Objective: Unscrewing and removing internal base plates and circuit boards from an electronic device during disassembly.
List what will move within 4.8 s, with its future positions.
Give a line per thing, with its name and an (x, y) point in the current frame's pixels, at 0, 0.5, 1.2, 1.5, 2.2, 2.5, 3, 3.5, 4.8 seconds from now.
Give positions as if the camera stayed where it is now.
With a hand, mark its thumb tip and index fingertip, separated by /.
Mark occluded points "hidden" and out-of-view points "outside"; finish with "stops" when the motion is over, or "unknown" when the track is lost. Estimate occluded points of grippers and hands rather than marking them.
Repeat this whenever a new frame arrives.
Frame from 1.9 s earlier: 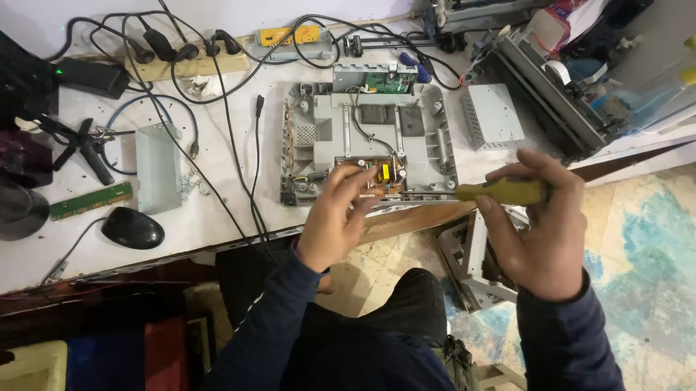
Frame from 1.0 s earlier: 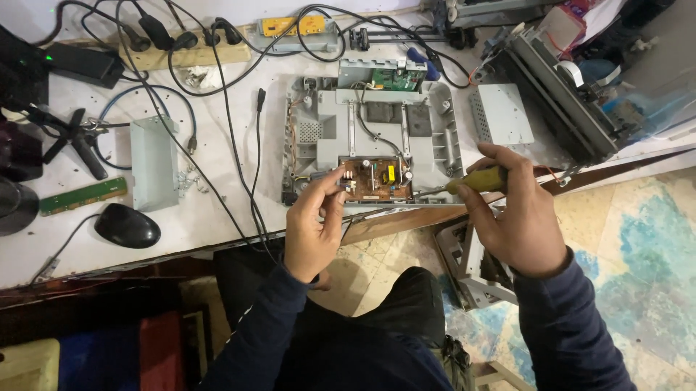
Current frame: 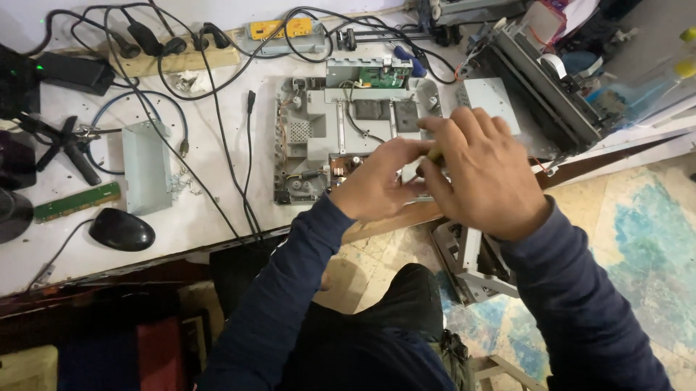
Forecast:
yellow-handled screwdriver: (433, 159) (429, 156) (434, 160) (441, 163) (495, 158) (506, 157) (528, 158) (531, 193) (471, 243)
left hand: (433, 182)/(445, 150) (437, 199)/(437, 140) (358, 219)/(360, 197) (360, 254)/(365, 238) (370, 254)/(372, 238) (383, 248)/(390, 230) (421, 202)/(418, 173) (429, 170)/(443, 166) (339, 278)/(344, 271)
right hand: (429, 159)/(428, 126) (400, 157)/(436, 142) (422, 150)/(436, 126) (423, 167)/(442, 127) (488, 151)/(515, 131) (489, 155)/(521, 132) (510, 154)/(556, 132) (564, 194)/(599, 159) (498, 239)/(524, 222)

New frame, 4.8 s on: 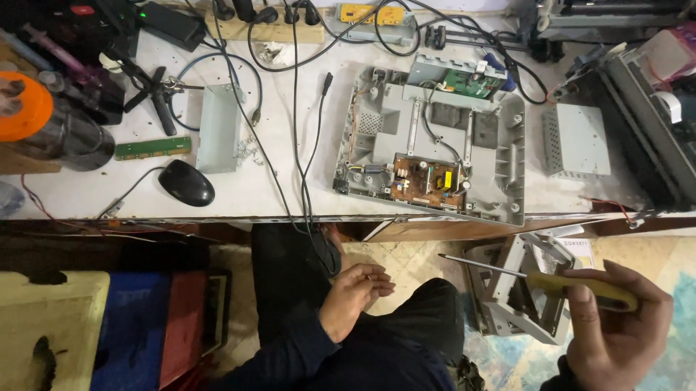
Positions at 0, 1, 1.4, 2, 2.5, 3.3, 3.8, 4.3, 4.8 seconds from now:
yellow-handled screwdriver: (542, 281) (497, 286) (489, 285) (468, 285) (466, 283) (453, 290) (444, 286) (478, 271) (533, 146)
left hand: (377, 279)/(384, 272) (380, 258)/(383, 264) (379, 259)/(384, 261) (370, 253)/(374, 254) (370, 246)/(374, 248) (365, 248)/(370, 252) (360, 251)/(370, 249) (382, 273)/(392, 259) (381, 287)/(387, 272)
right hand: (578, 285)/(613, 274) (536, 294)/(562, 276) (526, 295)/(548, 281) (494, 303)/(517, 297) (499, 303)/(517, 298) (481, 309)/(498, 306) (471, 302)/(481, 294) (511, 292)/(533, 276) (536, 139)/(588, 104)

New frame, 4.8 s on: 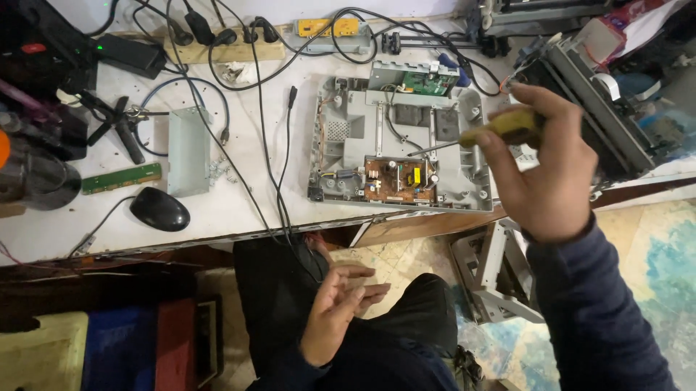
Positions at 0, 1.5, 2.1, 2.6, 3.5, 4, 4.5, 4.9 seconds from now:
yellow-handled screwdriver: (478, 136) (479, 127) (474, 120) (479, 117) (471, 115) (469, 122) (477, 122) (477, 123)
left hand: (363, 288)/(367, 273) (364, 282)/(364, 286) (365, 292)/(361, 291) (369, 298)/(370, 295) (364, 294)/(364, 294) (366, 294)/(364, 295) (363, 296)/(367, 293) (353, 286)/(352, 289)
right hand: (481, 129)/(519, 92) (448, 142)/(490, 110) (453, 106)/(474, 96) (449, 108)/(491, 91) (450, 95)/(478, 98) (448, 111)/(479, 80) (461, 128)/(476, 89) (457, 135)/(486, 96)

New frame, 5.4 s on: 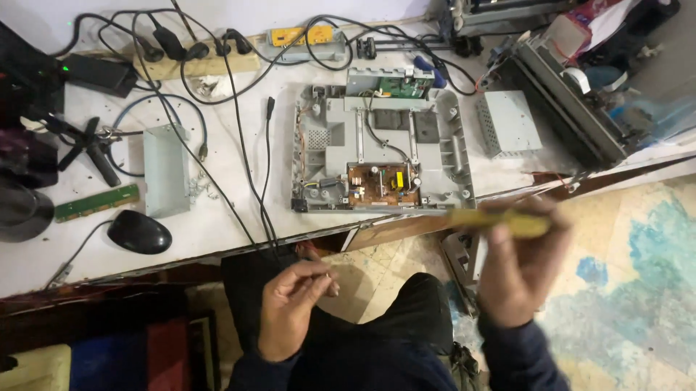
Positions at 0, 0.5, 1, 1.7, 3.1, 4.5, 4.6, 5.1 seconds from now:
yellow-handled screwdriver: (462, 218) (433, 272) (432, 275) (498, 219) (441, 171) (422, 177) (425, 182) (416, 184)
left hand: (327, 282)/(330, 271) (332, 277)/(335, 269) (329, 286)/(336, 276) (356, 295)/(366, 284) (344, 271)/(342, 271) (346, 282)/(344, 280) (342, 275)/(343, 274) (333, 220)/(326, 208)
right hand: (498, 227)/(528, 204) (468, 282)/(487, 255) (467, 285)/(486, 260) (534, 226)/(578, 207) (445, 183)/(458, 135) (409, 174)/(419, 151) (411, 203)/(419, 158) (414, 185)/(411, 154)

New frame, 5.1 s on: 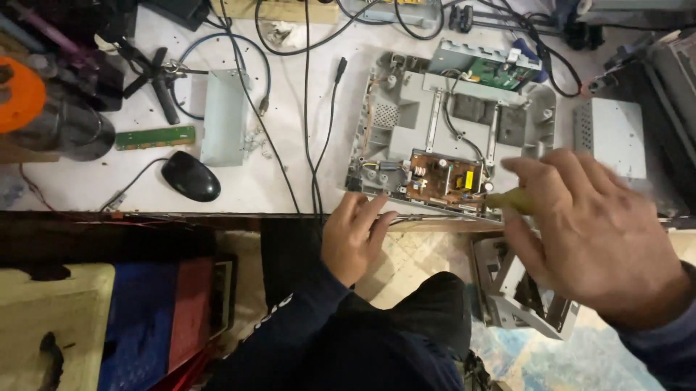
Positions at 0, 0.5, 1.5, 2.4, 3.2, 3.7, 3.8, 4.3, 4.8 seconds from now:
yellow-handled screwdriver: (506, 200) (516, 200) (524, 197) (517, 197) (602, 284) (608, 306) (603, 307) (597, 317) (593, 311)
left hand: (392, 213)/(386, 198) (396, 206)/(392, 193) (393, 204)/(390, 197) (392, 204)/(391, 198) (381, 157)/(369, 141) (380, 133)/(363, 114) (373, 131)/(362, 111) (361, 121)/(361, 124) (359, 141)/(365, 123)
right hand: (502, 200)/(510, 165) (497, 183)/(526, 189) (506, 185)/(526, 162) (498, 187)/(530, 176) (637, 285)/(692, 276) (647, 308)/(685, 299) (641, 309)/(681, 300) (631, 306)/(669, 304) (626, 301)/(661, 296)

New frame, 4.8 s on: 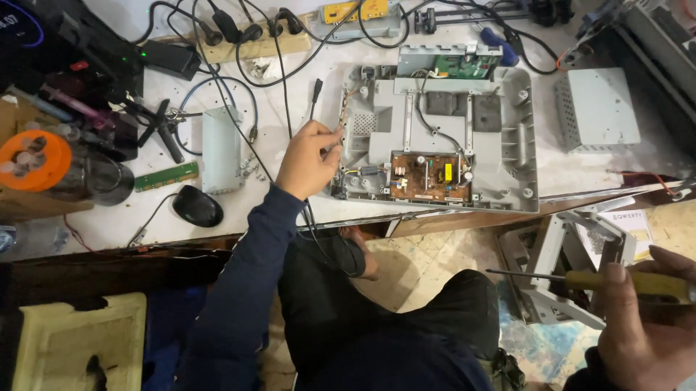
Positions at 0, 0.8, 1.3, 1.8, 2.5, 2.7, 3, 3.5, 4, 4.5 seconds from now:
yellow-handled screwdriver: (581, 280) (576, 277) (567, 282) (583, 290) (562, 287) (564, 290) (571, 291) (567, 291) (574, 296) (569, 301)
left hand: (339, 148)/(343, 131) (340, 145)/(333, 140) (340, 145)/(330, 137) (344, 125)/(336, 131) (342, 129)/(339, 131) (342, 129)/(339, 131) (338, 125)/(329, 110) (338, 123)/(347, 119) (341, 123)/(345, 118) (326, 125)/(341, 116)
right hand: (610, 265)/(649, 256) (605, 262)/(644, 251) (598, 266)/(635, 254) (616, 277)/(651, 263) (593, 271)/(625, 258) (594, 274)/(624, 256) (599, 273)/(636, 260) (589, 277)/(634, 260) (602, 276)/(639, 262) (599, 284)/(636, 269)

